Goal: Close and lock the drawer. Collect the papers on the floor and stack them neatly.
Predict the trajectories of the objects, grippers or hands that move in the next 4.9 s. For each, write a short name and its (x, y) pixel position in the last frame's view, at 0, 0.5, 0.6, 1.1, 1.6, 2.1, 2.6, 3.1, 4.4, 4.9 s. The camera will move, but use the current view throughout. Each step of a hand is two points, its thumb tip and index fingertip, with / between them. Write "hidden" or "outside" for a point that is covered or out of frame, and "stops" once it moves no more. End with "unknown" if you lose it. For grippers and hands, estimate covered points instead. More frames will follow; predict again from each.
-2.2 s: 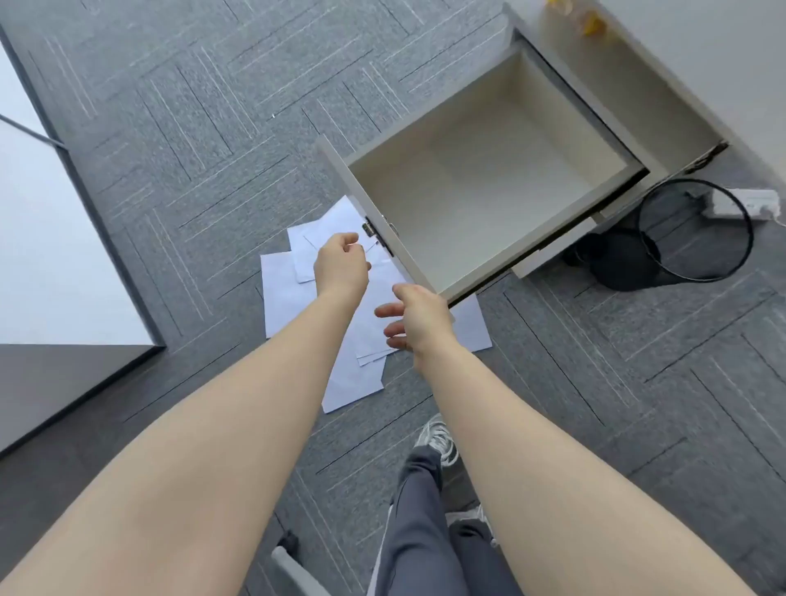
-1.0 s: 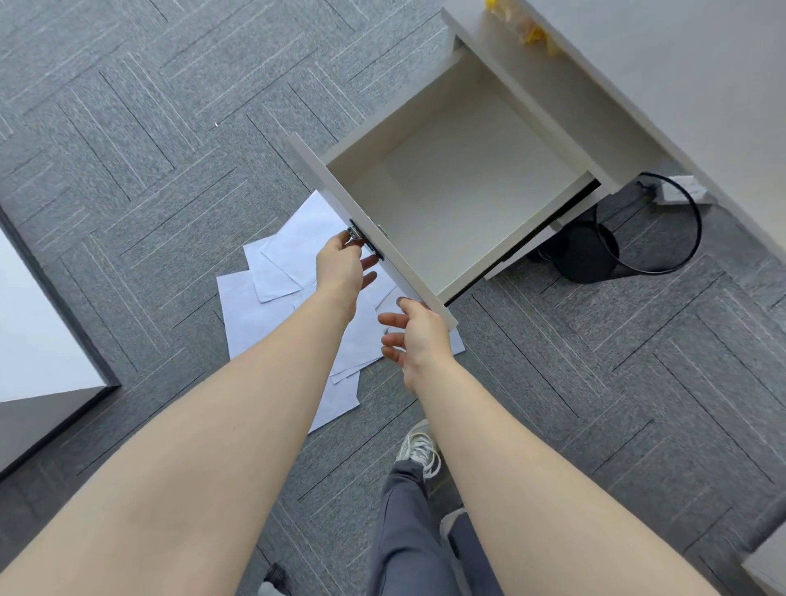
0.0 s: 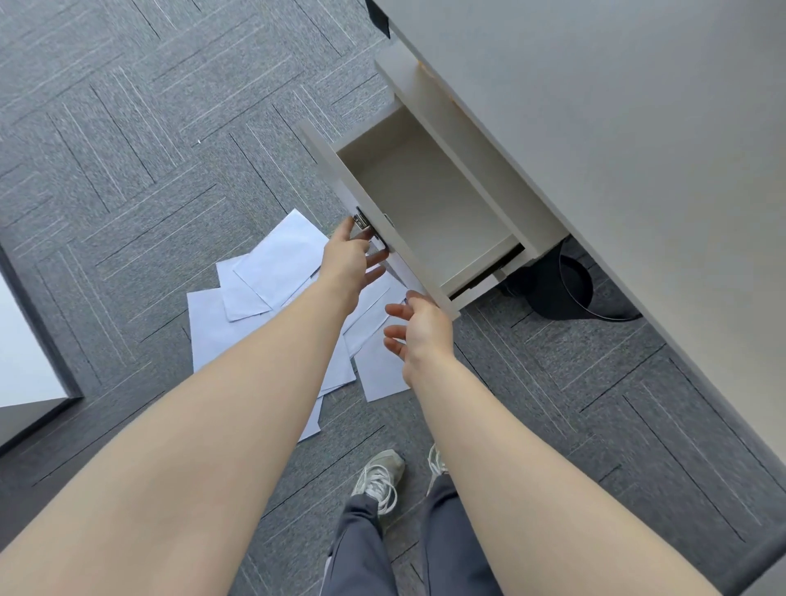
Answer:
grey cabinet drawer: (411, 209) (432, 193) (435, 190) (446, 177) (453, 182) (454, 181) (454, 181) (454, 181) (454, 181) hidden
small silver key: (360, 221) (360, 221) (360, 221) (360, 221) (360, 221) (433, 166) (432, 166) (433, 166) (392, 197) hidden
left hand: (359, 254)/(347, 220) (404, 226)/(391, 192) (410, 221)/(396, 188) (434, 213)/(420, 175) (440, 208)/(426, 169) (435, 181)/(432, 169) (437, 172)/(421, 167) (432, 165)/(422, 177) (229, 332)/(244, 341) (237, 402)/(244, 403)
right hand: (414, 299)/(400, 297) (459, 266)/(448, 263) (466, 260)/(455, 258) (488, 245)/(474, 237) (494, 242)/(480, 234) (478, 239)/(469, 229) (474, 233)/(463, 228) (478, 235)/(463, 228) (284, 329)/(273, 320) (289, 368)/(286, 358)

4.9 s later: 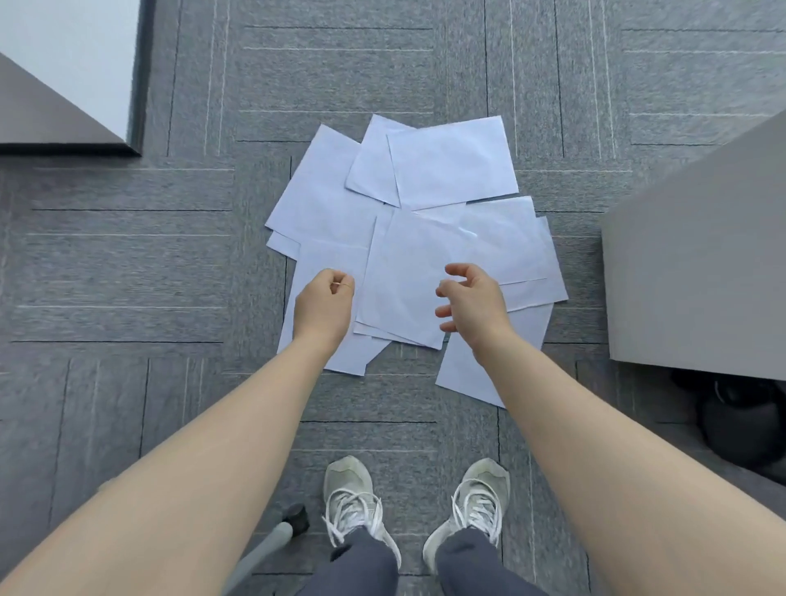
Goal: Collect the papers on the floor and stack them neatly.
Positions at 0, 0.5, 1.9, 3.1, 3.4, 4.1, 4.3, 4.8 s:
stack of white papers: (405, 280) (405, 280) (354, 292) (343, 307) (340, 309) (316, 294) (298, 303) (296, 312)
left hand: (345, 277)/(353, 285) (356, 292)/(354, 291) (313, 305)/(313, 309) (310, 315)/(300, 312) (307, 315)/(296, 312) (286, 310)/(285, 307) (271, 321)/(270, 321) (265, 330)/(265, 328)
right hand: (448, 283)/(445, 267) (439, 297)/(435, 288) (385, 306)/(397, 291) (376, 312)/(378, 308) (363, 320)/(360, 313) (347, 272)/(344, 282) (351, 265)/(342, 256) (335, 277)/(333, 253)

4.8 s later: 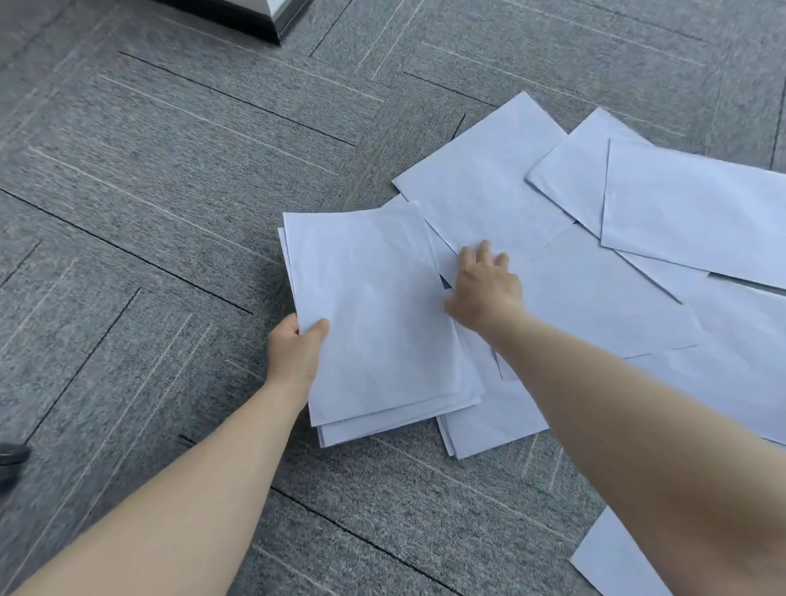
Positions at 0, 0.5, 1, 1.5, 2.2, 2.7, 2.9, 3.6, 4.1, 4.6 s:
stack of white papers: (375, 320) (363, 328) (378, 351) (388, 344) (390, 334) (398, 345) (398, 348) (401, 346) (412, 359) (364, 325)
pair of white paper sheets: (485, 178) (485, 177) (440, 214) (388, 297) (383, 299) (393, 307) (394, 315) (388, 317) hidden hidden
single white paper sheet: (602, 301) (602, 301) (602, 301) (602, 301) (539, 317) (532, 300) (559, 218) (569, 163) (420, 322) (356, 332)
left hand: (325, 322)/(326, 320) (310, 334)/(312, 326) (330, 344)/(338, 333) (316, 316)/(347, 332) (343, 364)/(343, 340) (351, 369)/(350, 347) (351, 371)/(346, 349) (347, 364)/(349, 342) (366, 338)/(366, 339) (323, 350)/(323, 331)
right hand: (461, 294)/(472, 258) (490, 268)/(479, 270) (455, 305)/(439, 304) (456, 392)/(436, 383) (539, 366)/(609, 345) (580, 349)/(566, 338) (628, 283)/(611, 273) (645, 244)/(637, 237) (484, 340)/(483, 346) (538, 430)/(511, 367)

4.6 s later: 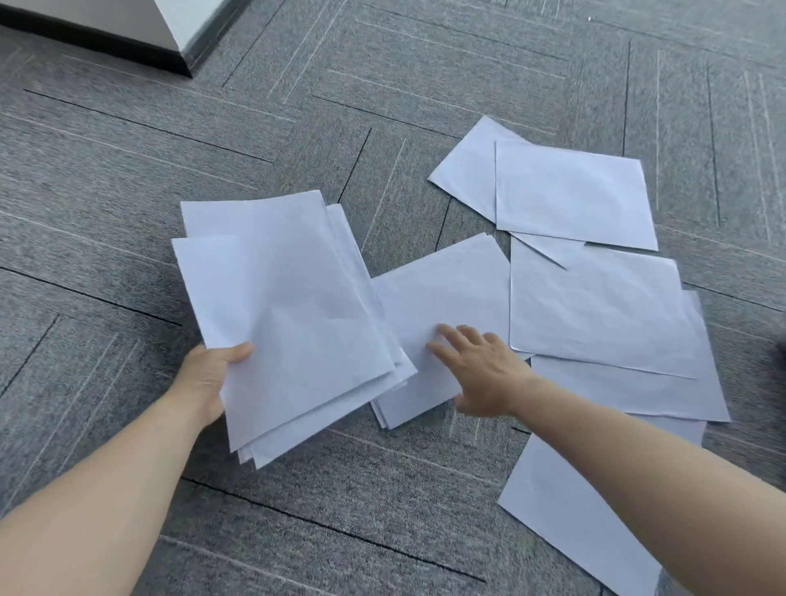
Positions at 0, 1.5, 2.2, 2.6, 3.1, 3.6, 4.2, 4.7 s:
stack of white papers: (292, 322) (327, 360) (347, 348) (415, 342) (427, 339) (428, 344) (414, 336) (474, 352)
thin bundle of white sheets: (442, 320) (339, 350) (362, 345) (460, 338) (478, 335) (494, 345) (482, 343) (638, 397)
white paper sheets: (602, 307) (602, 307) (602, 307) (610, 310) (613, 315) (619, 338) (608, 357) (602, 432)
left hand: (253, 349)/(253, 332) (279, 356)/(282, 348) (293, 358)/(299, 348) (366, 348)/(372, 337) (383, 345)/(385, 337) (386, 348)/(392, 341) (373, 341)/(380, 341) (434, 375)/(437, 364)
right hand: (457, 392)/(430, 341) (409, 370)/(377, 335) (477, 351)/(450, 314) (564, 360)/(556, 328) (603, 364)/(582, 355) (579, 400)/(560, 355) (612, 440)/(587, 417) (656, 528)/(626, 502)

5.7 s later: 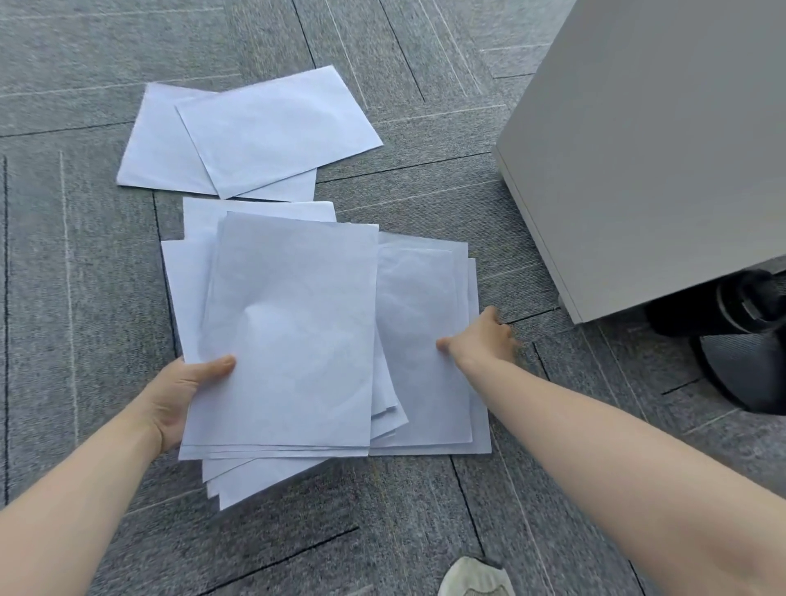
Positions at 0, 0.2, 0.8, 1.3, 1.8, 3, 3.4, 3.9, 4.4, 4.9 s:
stack of white papers: (289, 342) (289, 342) (243, 338) (222, 356) (241, 329) (172, 324) (172, 321) (171, 322) (175, 340) (188, 378)
thin bundle of white sheets: (289, 334) (289, 334) (246, 333) hidden hidden hidden hidden hidden hidden hidden
white paper sheets: (424, 344) (424, 344) (374, 248) (247, 207) (223, 317) (143, 316) (142, 315) (136, 315) hidden hidden
two overlapping white sheets: (252, 135) (252, 135) (252, 135) (252, 135) (252, 135) (243, 132) (245, 129) (258, 144) (229, 260) (219, 346)
left hand: (234, 362)/(248, 354) (234, 361)/(248, 353) (195, 368)/(203, 358) (180, 366)/(196, 359) (163, 334)/(194, 341) (131, 359)/(127, 354) (131, 359)/(126, 351) (130, 358)/(126, 352) (144, 376)/(138, 365) (132, 376)/(165, 373)
right hand: (440, 343)/(488, 323) (442, 335)/(482, 320) (437, 224)/(438, 246) (354, 166)/(364, 182) (301, 284)/(291, 283) (261, 200)/(248, 178) (263, 182)/(255, 175) (250, 177)/(244, 183) (186, 256)/(184, 266) (147, 323)/(165, 350)

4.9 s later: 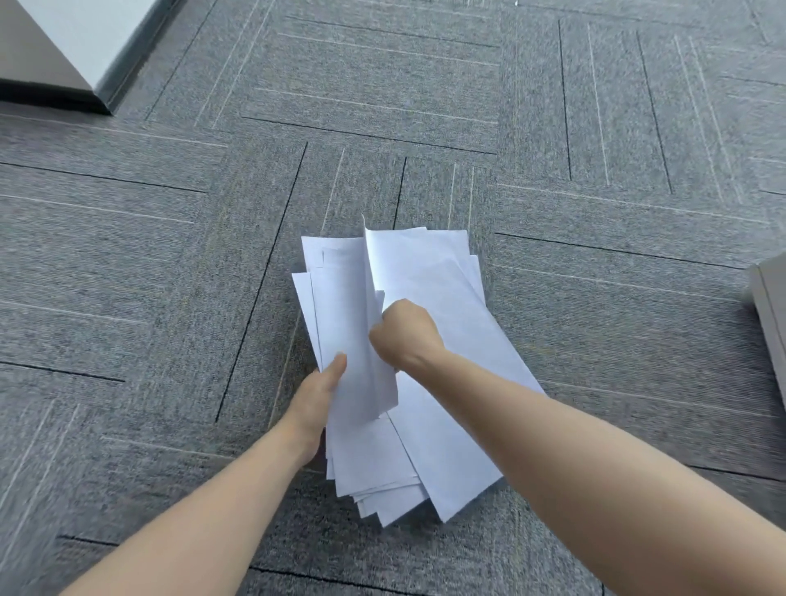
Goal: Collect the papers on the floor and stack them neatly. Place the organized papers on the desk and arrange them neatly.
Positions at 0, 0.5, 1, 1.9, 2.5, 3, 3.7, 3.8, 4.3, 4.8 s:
stack of white papers: (387, 375) (402, 371) (411, 368) (425, 348) (483, 201) hidden hidden hidden hidden hidden
two overlapping white sheets: (436, 362) (427, 368) (440, 377) (448, 344) hidden hidden hidden hidden hidden hidden
left hand: (352, 354)/(367, 361) (361, 380)/(361, 370) (362, 386)/(364, 371) (359, 337)/(380, 347) (409, 279)/(384, 266) unknown
right hand: (378, 315)/(382, 343) (447, 324)/(462, 302) (466, 338)/(510, 328) (482, 331)/(481, 319) (568, 248)/(572, 220) unknown

